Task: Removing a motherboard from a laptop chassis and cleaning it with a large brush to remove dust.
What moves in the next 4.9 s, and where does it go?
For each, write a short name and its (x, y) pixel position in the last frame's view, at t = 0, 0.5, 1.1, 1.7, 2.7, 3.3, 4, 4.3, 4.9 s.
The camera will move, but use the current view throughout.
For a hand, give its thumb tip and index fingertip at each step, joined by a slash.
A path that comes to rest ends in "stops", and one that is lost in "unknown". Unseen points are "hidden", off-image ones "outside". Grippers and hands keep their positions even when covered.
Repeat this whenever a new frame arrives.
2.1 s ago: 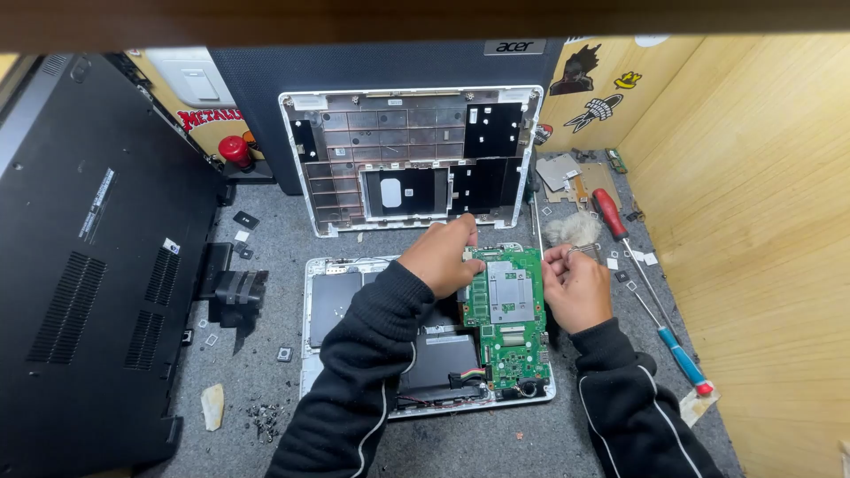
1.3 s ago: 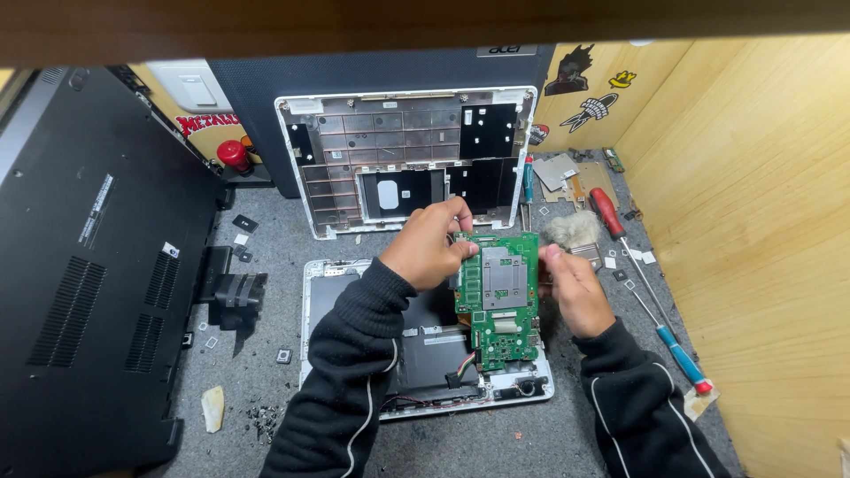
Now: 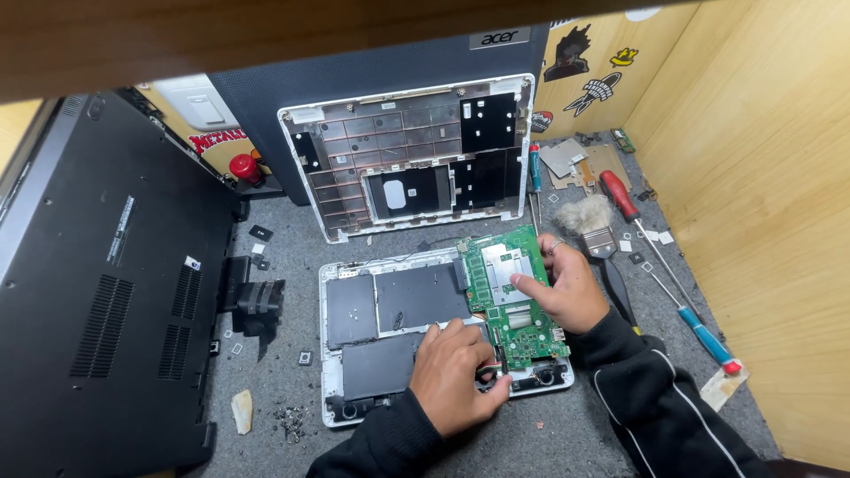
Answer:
green laptop motherboard: (511, 297) (509, 286) (468, 278) (349, 247) (406, 255) (409, 254) (413, 259) (410, 254) (395, 255)
large fluffy dusting brush: (598, 242) (598, 242) (598, 242) (570, 222) (508, 246) (494, 265) (518, 233) (535, 196) (501, 235)
left hand: (508, 379)/(480, 381) (497, 344)/(483, 327) (455, 309)/(445, 279) (364, 292)/(345, 255) (404, 276)/(407, 249) (406, 276)/(415, 256) (388, 273)/(391, 249) (396, 280)/(377, 246) (386, 283)/(364, 241)
right hand: (511, 277)/(517, 261) (517, 266)/(519, 247) (533, 254)/(531, 245) (574, 240)/(579, 213) (529, 265)/(526, 227) (519, 277)/(516, 252) (535, 254)/(527, 234) (559, 247)/(558, 210) (537, 268)/(528, 236)

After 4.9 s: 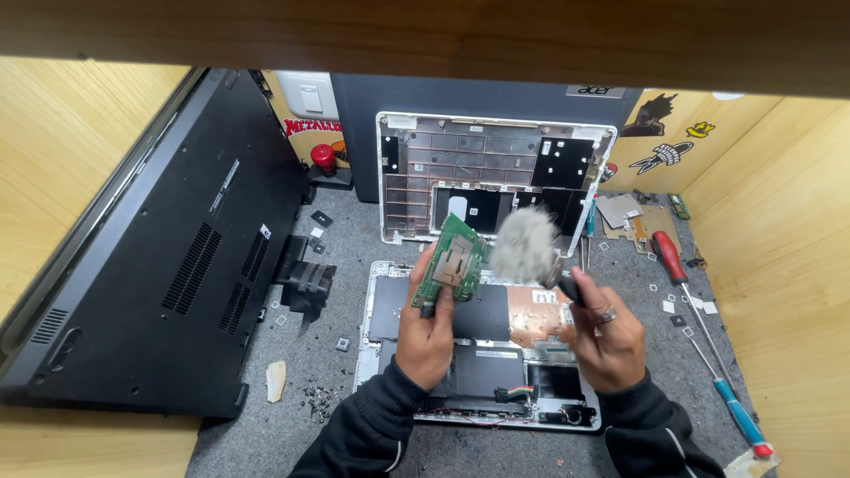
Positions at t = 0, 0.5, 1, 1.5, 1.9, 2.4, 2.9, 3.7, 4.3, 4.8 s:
green laptop motherboard: (453, 263) (457, 269) (454, 272) (454, 272) (455, 271) (455, 270) (461, 278) (474, 308) (468, 305) (488, 309)
large fluffy dusting brush: (550, 268) (557, 260) (522, 290) (514, 285) (505, 293) (509, 290) (514, 296) (522, 304) (522, 325) (544, 285)
left hand: (438, 288)/(427, 243) (448, 293)/(446, 243) (454, 295)/(447, 250) (455, 296)/(450, 252) (451, 304)/(450, 248) (441, 312)/(445, 247) (442, 316)/(452, 251) (502, 362)/(495, 282) (469, 333)/(490, 279) (483, 361)/(511, 297)
right hand: (578, 307)/(576, 275) (586, 305)/(582, 274) (574, 319)/(560, 305) (574, 309)/(570, 319) (557, 314)/(568, 326) (555, 309)/(573, 323) (562, 306)/(570, 325) (545, 311)/(577, 320) (544, 326)/(577, 327) (568, 297)/(604, 309)

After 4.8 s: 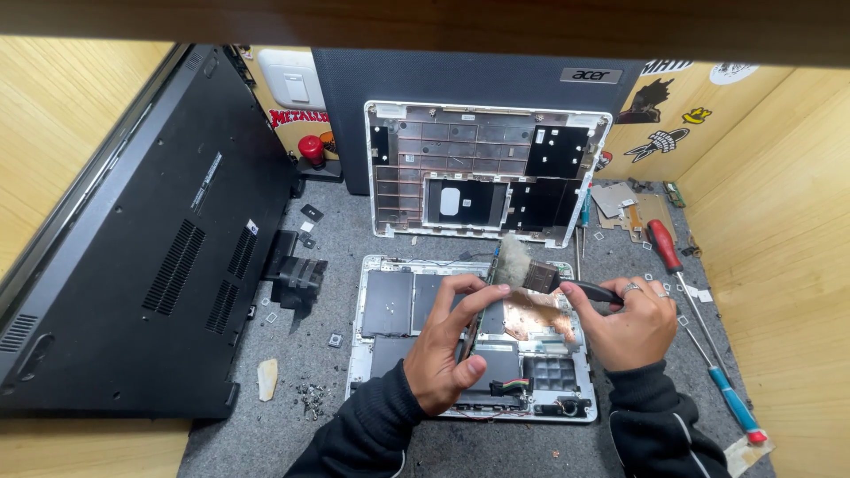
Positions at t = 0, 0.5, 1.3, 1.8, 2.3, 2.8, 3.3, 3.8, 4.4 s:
green laptop motherboard: (482, 303) (470, 295) (468, 304) (497, 324) (450, 290) (497, 321) (463, 299) (483, 310) (476, 305)
large fluffy dusting brush: (539, 276) (518, 326) (527, 326) (545, 281) (522, 338) (545, 277) (522, 337) (534, 295) (549, 286)
left hand: (478, 356)/(505, 290) (484, 346)/(496, 281) (505, 367)/(486, 276) (514, 407)/(518, 303) (484, 329)/(460, 260) (513, 412)/(526, 333) (491, 343)/(488, 279) (496, 368)/(509, 296) (479, 355)/(482, 264)
right hand: (563, 288)/(600, 299) (541, 327)/(574, 323) (548, 322)/(575, 324) (569, 286)/(595, 311) (544, 332)/(568, 331) (570, 283)/(596, 308) (544, 331)/(569, 330) (559, 296)/(587, 311) (579, 287)/(596, 312)

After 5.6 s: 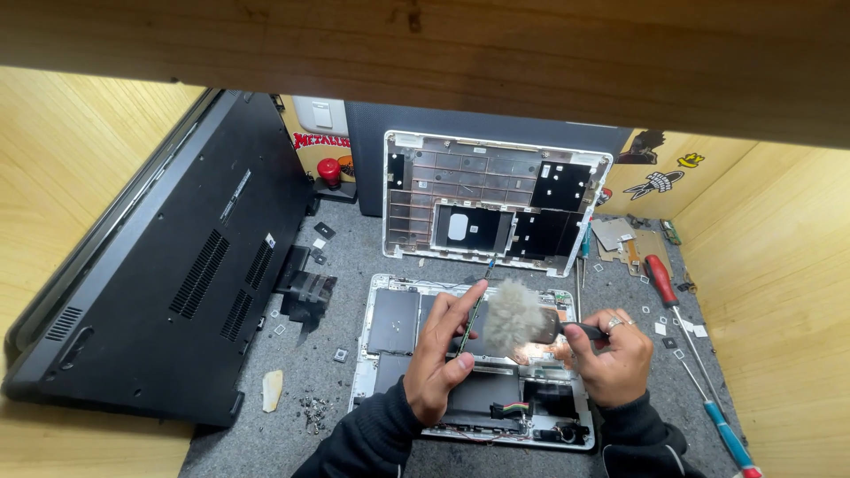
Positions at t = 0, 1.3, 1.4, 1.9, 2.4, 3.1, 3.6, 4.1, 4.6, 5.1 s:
large fluffy dusting brush: (543, 325) (528, 351) (522, 339) (529, 341) (532, 311) (527, 316) (545, 356) (524, 335) (535, 292) (530, 300)
right hand: (569, 327)/(583, 341) (554, 343)/(571, 351) (547, 333)/(573, 347) (555, 335)/(576, 346) (561, 318)/(589, 332) (555, 322)/(586, 339) (569, 349)/(576, 352) (557, 333)/(579, 343) (573, 312)/(590, 317) (570, 317)/(583, 326)

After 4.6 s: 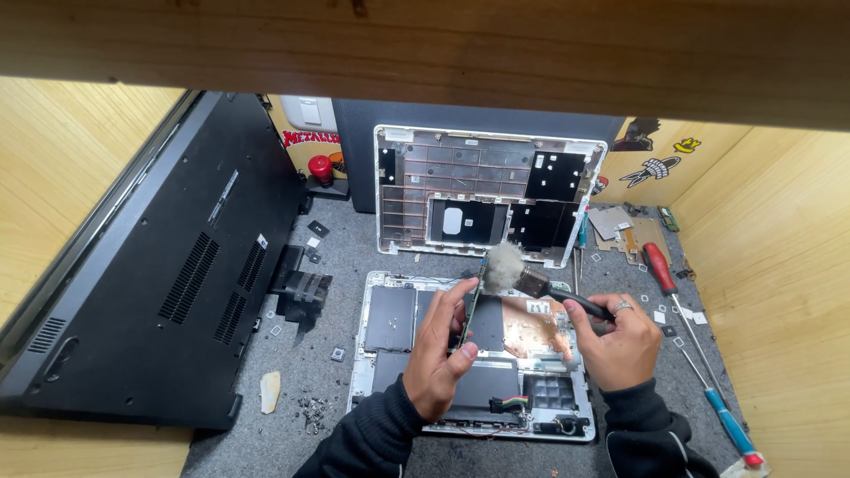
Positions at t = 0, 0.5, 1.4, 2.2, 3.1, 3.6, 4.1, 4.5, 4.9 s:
large fluffy dusting brush: (531, 284) (527, 292) (521, 311) (530, 337) (526, 297) (522, 299) (526, 293) (517, 350) (521, 297)
right hand: (570, 303)/(587, 307) (567, 308)/(580, 316) (560, 320)/(572, 327) (564, 337)/(564, 342) (562, 312)/(575, 325) (558, 314)/(579, 321) (564, 309)/(584, 314) (553, 342)/(564, 342) (559, 313)/(579, 319)

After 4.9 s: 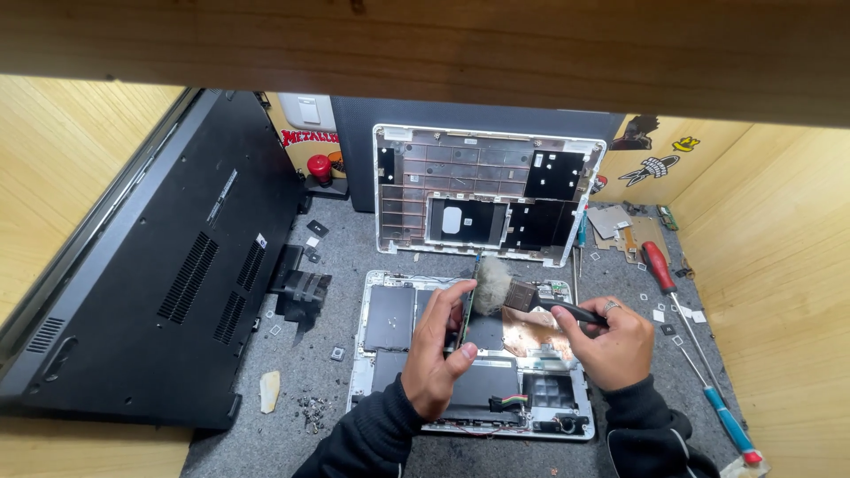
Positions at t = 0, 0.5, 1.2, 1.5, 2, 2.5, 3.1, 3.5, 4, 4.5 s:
large fluffy dusting brush: (519, 296) (521, 294) (522, 292) (510, 349) (515, 307) (520, 291) (517, 294) (508, 330) (508, 349) (514, 310)
right hand: (557, 311)/(577, 317) (560, 309)/(578, 314) (560, 309)/(578, 311) (545, 344)/(560, 341) (555, 317)/(572, 320) (558, 308)/(575, 310) (556, 310)/(575, 310) (547, 331)/(564, 329) (547, 343)/(561, 339) (554, 319)/(571, 323)

